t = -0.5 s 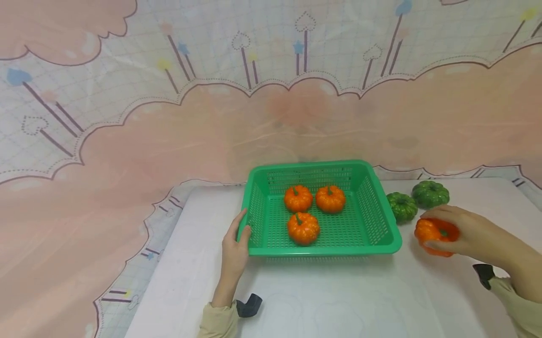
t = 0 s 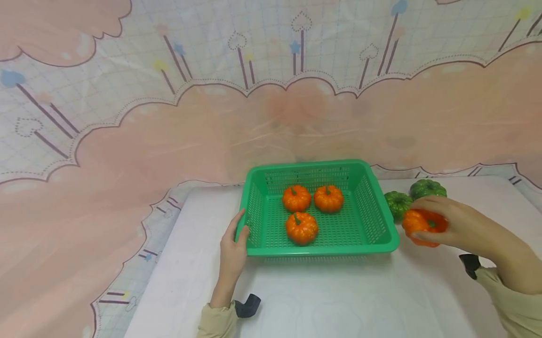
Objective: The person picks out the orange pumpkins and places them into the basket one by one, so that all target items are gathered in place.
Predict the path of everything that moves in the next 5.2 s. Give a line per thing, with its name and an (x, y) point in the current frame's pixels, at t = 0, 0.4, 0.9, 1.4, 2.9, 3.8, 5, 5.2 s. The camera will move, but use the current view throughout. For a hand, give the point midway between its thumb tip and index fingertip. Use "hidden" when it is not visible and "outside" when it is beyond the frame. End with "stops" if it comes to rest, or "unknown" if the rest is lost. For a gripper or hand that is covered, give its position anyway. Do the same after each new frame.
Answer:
orange pumpkin: (424, 226) (416, 222) (413, 216) (405, 212) (376, 208) (355, 212) (341, 216) (339, 218)
right hand: (404, 225) (396, 222) (391, 217) (383, 213) (355, 209) (338, 213) (324, 216) (323, 217)

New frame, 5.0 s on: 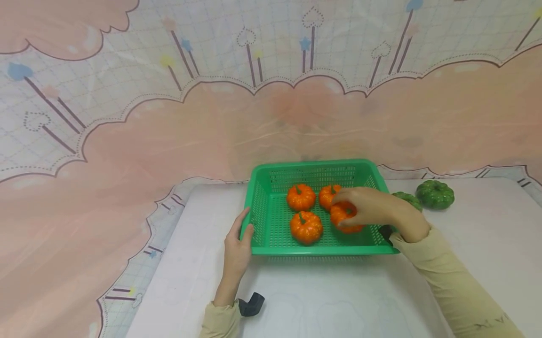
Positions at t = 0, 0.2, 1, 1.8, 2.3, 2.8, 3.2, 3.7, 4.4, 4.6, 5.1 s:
right hand: (330, 216) (328, 217) (324, 222) (324, 223) (324, 223) (323, 223) (322, 222) (321, 221) (325, 209) (327, 205) (338, 197)

